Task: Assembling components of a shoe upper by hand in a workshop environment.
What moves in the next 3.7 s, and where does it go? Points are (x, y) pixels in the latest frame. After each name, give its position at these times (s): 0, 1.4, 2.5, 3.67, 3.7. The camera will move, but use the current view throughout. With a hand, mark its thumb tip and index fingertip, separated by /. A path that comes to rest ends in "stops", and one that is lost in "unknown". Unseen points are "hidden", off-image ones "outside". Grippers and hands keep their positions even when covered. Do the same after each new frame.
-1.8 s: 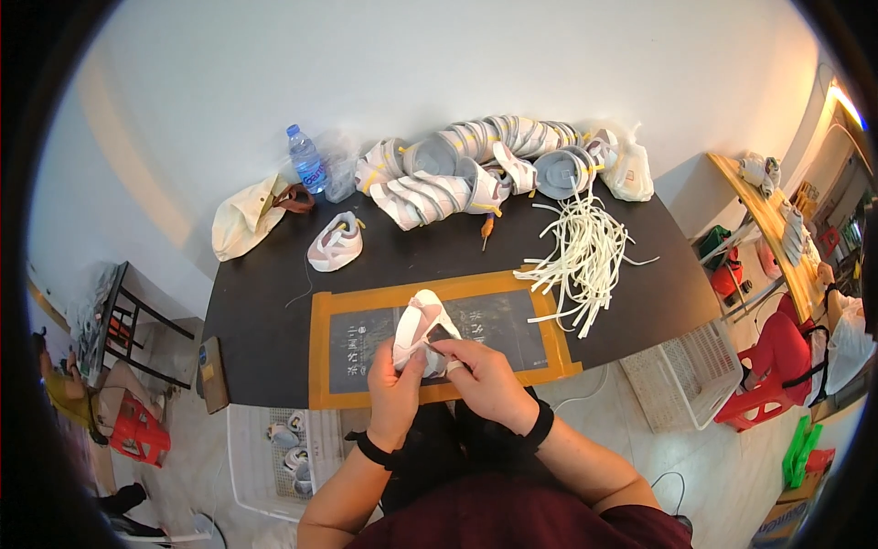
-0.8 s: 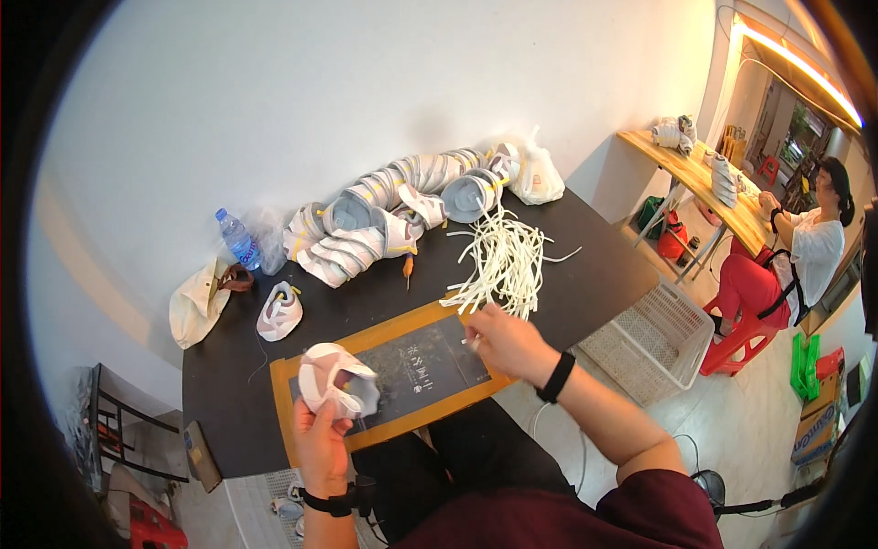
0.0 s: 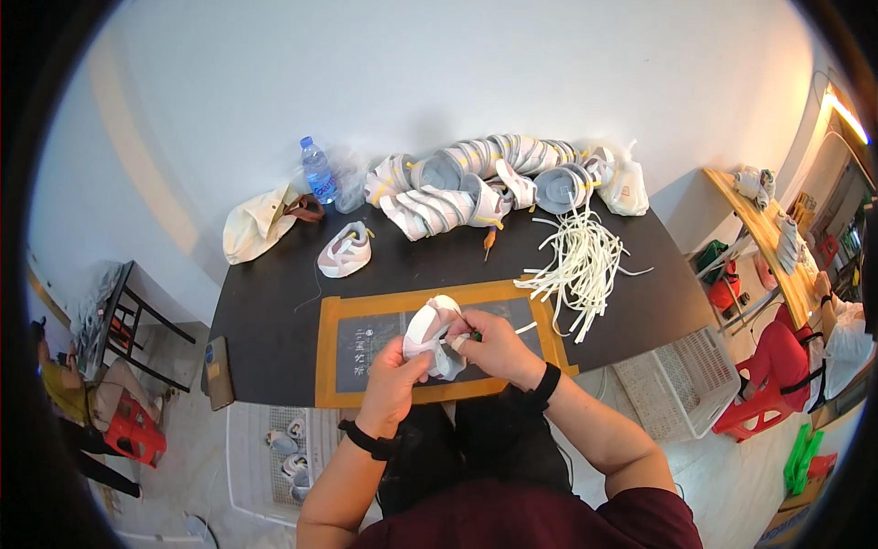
flat white shoelace: (519, 331) (468, 327) (488, 309) (497, 317) (497, 316)
green-handled lacing awl: (471, 332) (440, 357) hidden hidden hidden
right hand: (453, 341)/(451, 337) (451, 364)/(444, 360) (445, 351)/(443, 345) (443, 354)/(439, 352) (443, 353)/(439, 352)

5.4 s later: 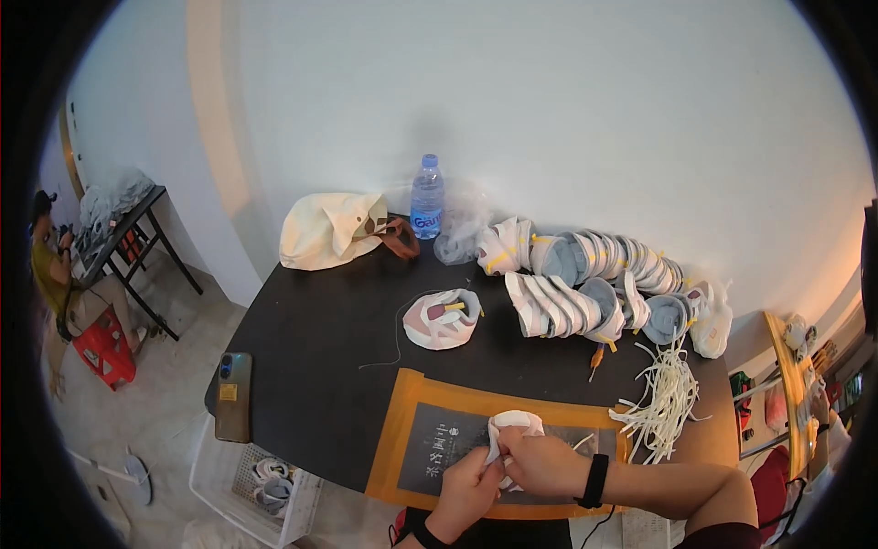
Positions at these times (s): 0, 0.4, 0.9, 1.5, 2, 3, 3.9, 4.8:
white and pink shoe upper: (510, 436) (526, 457) (535, 537) (518, 533) (530, 535) (495, 508) (476, 520) (452, 523)
flat white shoelace: (583, 442) (595, 454) hidden hidden (534, 527) (440, 510) (448, 531) (451, 539)
green-handled lacing awl: hidden hidden (553, 517) hidden hidden (518, 523) hidden (551, 519)
left hand: (502, 462)/(502, 461) (505, 471)/(508, 460) outside/(532, 545) outside outside (464, 522)/(472, 508) (464, 535)/(468, 506) (423, 535)/(433, 503)
right hand: (511, 464)/(510, 451) (561, 500)/(554, 483) (534, 533)/(538, 519) outside/(525, 541) (553, 506)/(555, 494) (525, 544)/(506, 535) (494, 537)/(490, 529) (531, 540)/(528, 534)

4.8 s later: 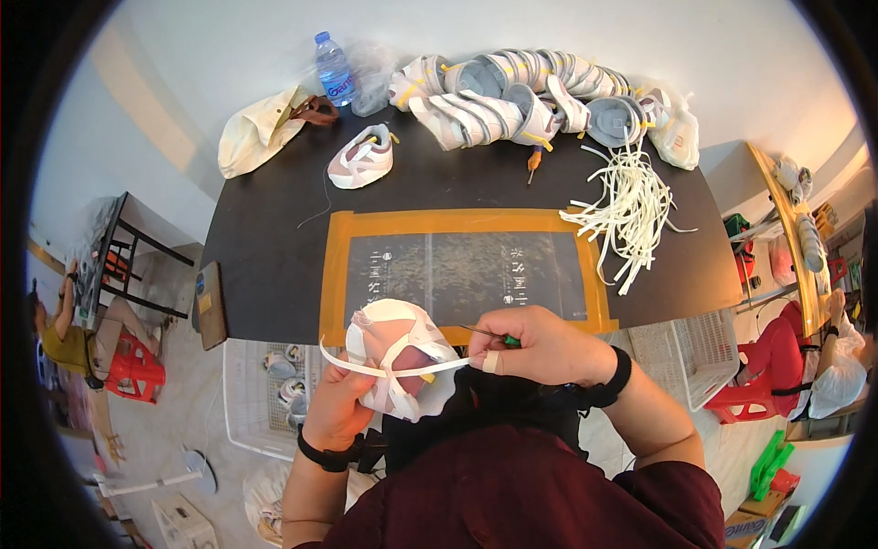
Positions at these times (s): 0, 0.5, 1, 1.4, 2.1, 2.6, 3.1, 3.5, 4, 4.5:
white and pink shoe upper: (399, 358) (400, 364) (387, 364) (393, 379) (395, 329) (372, 305) (407, 343) (407, 312) (415, 308) (408, 309)
flat white shoelace: (390, 372) (385, 380) (381, 381) (382, 383) (416, 307) (392, 299) (437, 341) (431, 312) (417, 301) (441, 308)
green-handled lacing awl: (499, 338) (481, 312) (495, 304) (427, 318) (453, 309) (471, 304) (470, 334) (474, 307) (468, 294) (488, 288)
left hand: (367, 374)/(378, 340) (364, 376)/(376, 329) (356, 375)/(370, 329) (361, 364)/(377, 344) (439, 363)/(414, 323) (329, 329)/(342, 291) (379, 354)/(391, 301) (402, 333)/(393, 294) (407, 325)/(401, 296) (391, 321)/(388, 297)
right hand: (480, 366)/(479, 360) (458, 331)/(458, 334) (464, 311)/(462, 313) (404, 339)/(403, 313) (447, 286)/(432, 297) (453, 309)/(438, 296) (442, 343)/(428, 333) (451, 311)/(448, 299) (438, 303)/(435, 293) (467, 300)/(454, 286)

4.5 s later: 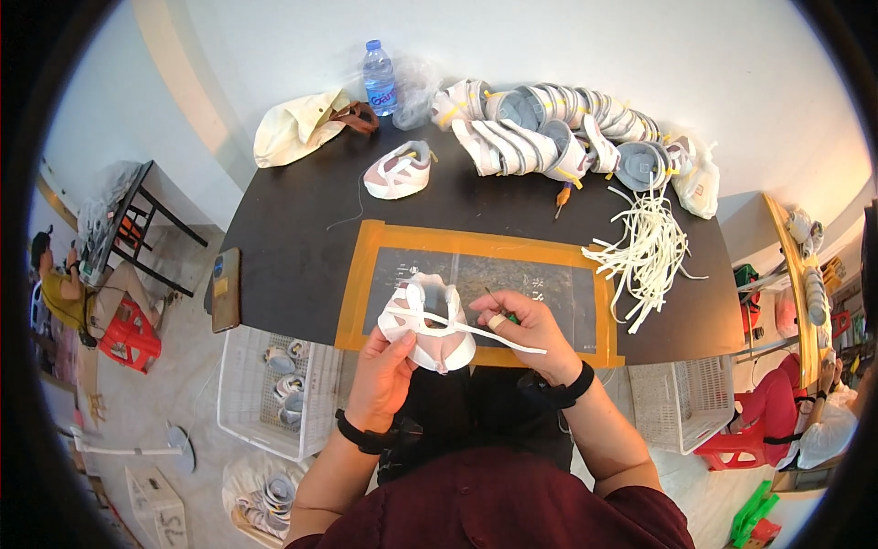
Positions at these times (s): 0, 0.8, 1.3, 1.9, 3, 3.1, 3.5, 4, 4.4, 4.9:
flat white shoelace: (460, 327) (416, 320) (438, 326) (434, 323) (439, 319) (445, 318) (443, 319) (438, 321) (439, 316) (432, 325)
green-handled lacing awl: (506, 313) (462, 334) (478, 323) (468, 330) (462, 333) (464, 336) (453, 337) (447, 336) stops
left hand: (409, 333)/(409, 309) (425, 353)/(421, 322) (430, 340)/(421, 306) (426, 338)/(417, 308) (429, 335)/(418, 309) (433, 333)/(424, 306) (436, 336)/(426, 311) (432, 339)/(424, 312) (428, 335)/(421, 311) (432, 337)/(428, 318)
right hand: (485, 322)/(474, 307) (449, 338)/(449, 331) (456, 330)/(455, 326) (446, 328)/(451, 325) (469, 347)/(470, 327) (467, 345)/(466, 335) (462, 345)/(460, 336) (457, 343)/(458, 341) (453, 341)/(455, 336) (455, 340)/(459, 332)

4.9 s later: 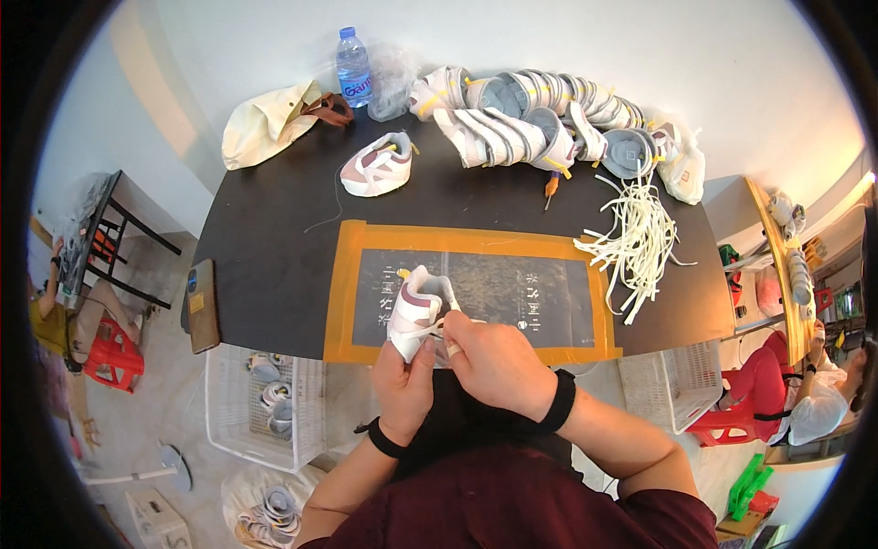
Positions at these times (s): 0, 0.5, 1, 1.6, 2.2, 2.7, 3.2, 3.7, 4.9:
white and pink shoe upper: (421, 312) (428, 299) (425, 296) (426, 294) (422, 290) (420, 296) (422, 296) (428, 294) (445, 345)
flat white shoelace: (427, 329) hidden hidden hidden hidden hidden hidden hidden (457, 361)
green-handled lacing awl: (439, 336) hidden hidden hidden hidden hidden hidden hidden (476, 329)
left hand: (427, 342)/(421, 322) (432, 334)/(428, 323) (427, 335)/(421, 335) (427, 330)/(422, 332) (425, 328)/(422, 330) (422, 327)/(421, 314) (423, 328)/(419, 306) (423, 325)/(422, 307) (437, 351)/(430, 321)
right hand: (452, 344)/(456, 336) (447, 327)/(449, 321) (453, 335)/(449, 325) (460, 332)/(450, 321) (443, 329)/(445, 314) (440, 323)/(440, 312) (438, 326)/(443, 318) (447, 339)/(445, 325) (469, 335)/(465, 328)

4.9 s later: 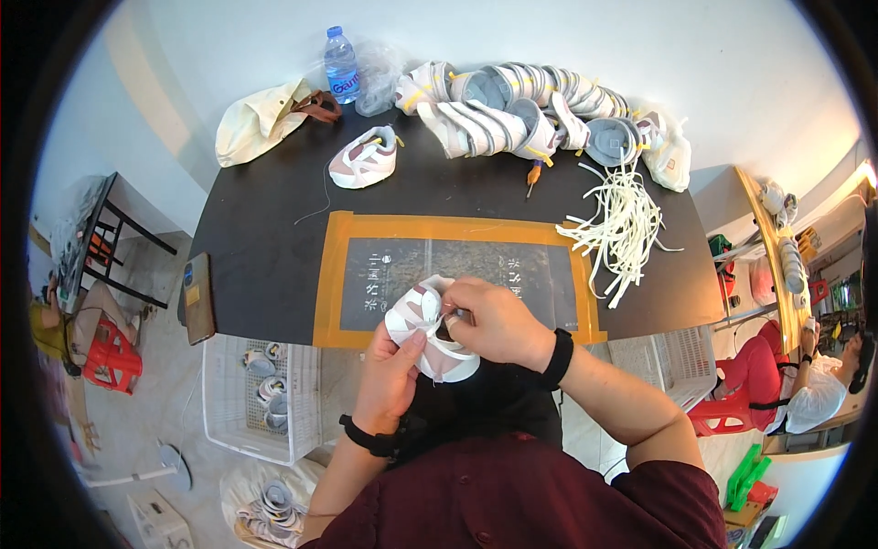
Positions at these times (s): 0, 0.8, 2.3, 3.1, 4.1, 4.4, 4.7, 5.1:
white and pink shoe upper: (429, 329) (433, 331) (430, 341) (428, 345) (438, 352) stops
green-handled lacing awl: (460, 313) (465, 317) hidden hidden (472, 336) (480, 328) stops
left hand: (421, 335)/(416, 306) (421, 335)/(415, 308) (409, 342)/(407, 310) (395, 348)/(405, 314) (412, 343)/(420, 318) (416, 342)/(422, 318) (427, 343)/(425, 319) (428, 343)/(428, 319)
right hand: (453, 319)/(449, 312) (444, 336)/(449, 329) (473, 316)/(457, 306) (477, 308)/(465, 300) (471, 346)/(455, 343) (467, 347)/(455, 346) (457, 351)/(444, 347) (454, 352)/(445, 340)

